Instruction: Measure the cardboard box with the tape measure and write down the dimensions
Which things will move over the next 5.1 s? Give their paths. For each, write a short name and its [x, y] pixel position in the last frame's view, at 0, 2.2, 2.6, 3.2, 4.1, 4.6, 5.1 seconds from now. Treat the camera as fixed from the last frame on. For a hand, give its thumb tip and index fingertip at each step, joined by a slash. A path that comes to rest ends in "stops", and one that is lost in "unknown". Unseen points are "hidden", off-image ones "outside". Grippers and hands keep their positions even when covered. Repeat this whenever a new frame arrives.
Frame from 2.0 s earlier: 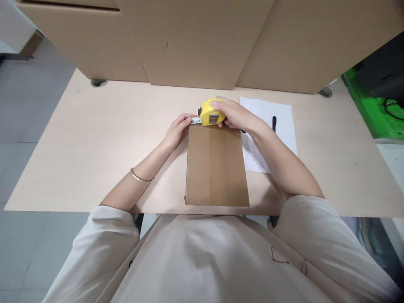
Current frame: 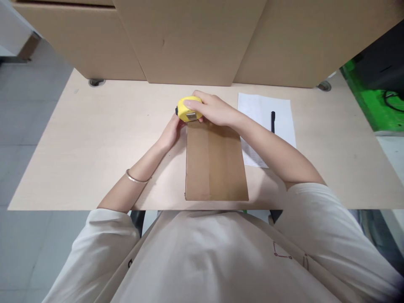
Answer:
small brown cardboard box: [216, 160] [212, 152] [212, 152] [214, 148] [214, 148] [213, 156] [216, 150]
yellow tape measure: [189, 109] [174, 118] [182, 117] [264, 112] [272, 116] [212, 136] [202, 135]
left hand: [180, 105]/[192, 112] [190, 137]/[184, 131] [170, 116]/[183, 127] [174, 120]/[177, 125] [175, 120]/[179, 124] [173, 120]/[180, 124] [179, 146]/[179, 122]
right hand: [174, 96]/[193, 109] [154, 110]/[175, 121] [163, 108]/[183, 120] [260, 102]/[260, 117] [269, 111]/[266, 119] [212, 150]/[209, 132] [218, 138]/[220, 116]

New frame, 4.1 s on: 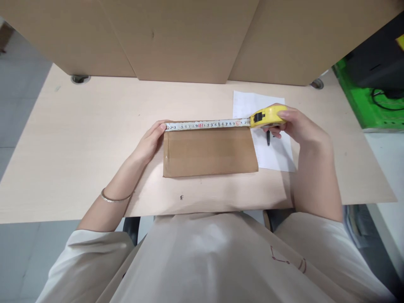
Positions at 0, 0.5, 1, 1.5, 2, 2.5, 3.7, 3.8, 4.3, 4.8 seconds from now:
small brown cardboard box: [210, 149] [209, 158] [212, 151] stops
yellow tape measure: [268, 116] [207, 137] [197, 137] stops
black pen: [268, 136] [268, 136] [268, 136] [271, 118] [298, 131] [295, 130] [298, 128] [298, 129] [296, 127] [298, 131]
left hand: [168, 121]/[173, 124] [166, 121]/[174, 124] [174, 148]/[172, 122] [175, 145]/[174, 119] stops
right hand: [265, 111]/[262, 119] [208, 152]/[204, 133] [214, 139]/[216, 116] [263, 127]/[270, 138] [252, 137]/[269, 135] [249, 136]/[269, 137] [253, 137]/[270, 136] [255, 137]/[270, 136] [256, 137]/[271, 135] [252, 138]/[270, 138]

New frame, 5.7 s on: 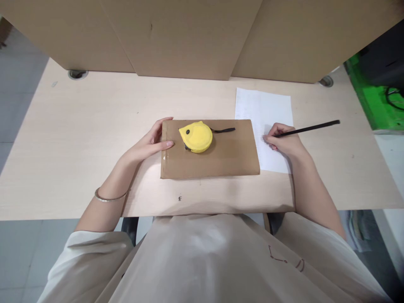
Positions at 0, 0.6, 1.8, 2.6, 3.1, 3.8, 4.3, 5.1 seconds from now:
black pen: [303, 130] [304, 133] [303, 129] [300, 126] [303, 129] [272, 122] [274, 124] [274, 126]
right hand: [259, 140]/[272, 139] [254, 137]/[274, 139] [258, 141]/[272, 139] [255, 140]/[273, 138] [254, 138]/[271, 139] [267, 132]/[273, 139] [269, 132]/[273, 139] [202, 155]/[186, 118]

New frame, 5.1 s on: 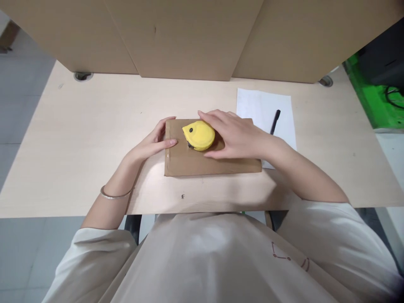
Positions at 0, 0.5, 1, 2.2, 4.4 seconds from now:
small brown cardboard box: [211, 158] [213, 147] [213, 146] [215, 140] [214, 146]
yellow tape measure: [200, 136] [248, 113] [275, 117] [247, 73] [228, 65]
left hand: [178, 143]/[177, 118] [167, 124]/[172, 117] [170, 125]/[172, 122] [222, 216]/[211, 200] [195, 70]/[194, 83]
right hand: [205, 154]/[189, 118] [233, 128]/[238, 112] [269, 114]/[255, 119] [251, 62]/[236, 74] [222, 48]/[226, 70]

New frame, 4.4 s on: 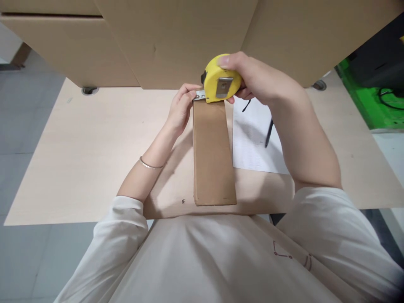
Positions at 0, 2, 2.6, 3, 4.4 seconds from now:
small brown cardboard box: [213, 151] hidden [182, 146] [202, 157] [209, 165]
yellow tape measure: [221, 79] [208, 79] [259, 69] [235, 91] [191, 116]
right hand: [213, 66]/[219, 84] [194, 59]/[204, 88] [265, 43]/[250, 74] [233, 70]/[226, 93] [173, 111]/[192, 118]

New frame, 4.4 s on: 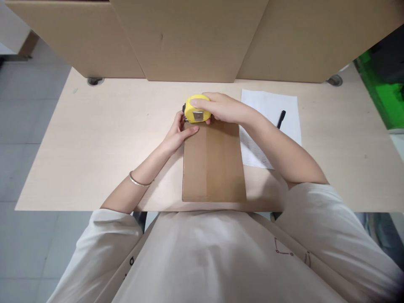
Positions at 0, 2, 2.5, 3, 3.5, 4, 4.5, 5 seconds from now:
small brown cardboard box: [213, 160] [214, 156] [214, 158] [213, 155] [208, 150] [208, 150] [212, 156] [213, 162]
yellow tape measure: [197, 109] hidden [202, 108] [225, 83] [253, 100] [292, 123] [298, 159] [171, 123]
left hand: [198, 129]/[191, 113] [189, 116]/[192, 111] [186, 116]/[190, 111] [174, 161]/[169, 126] [171, 188]/[172, 172] [139, 125]/[163, 132] [172, 108]/[183, 120] [184, 146]/[181, 136]

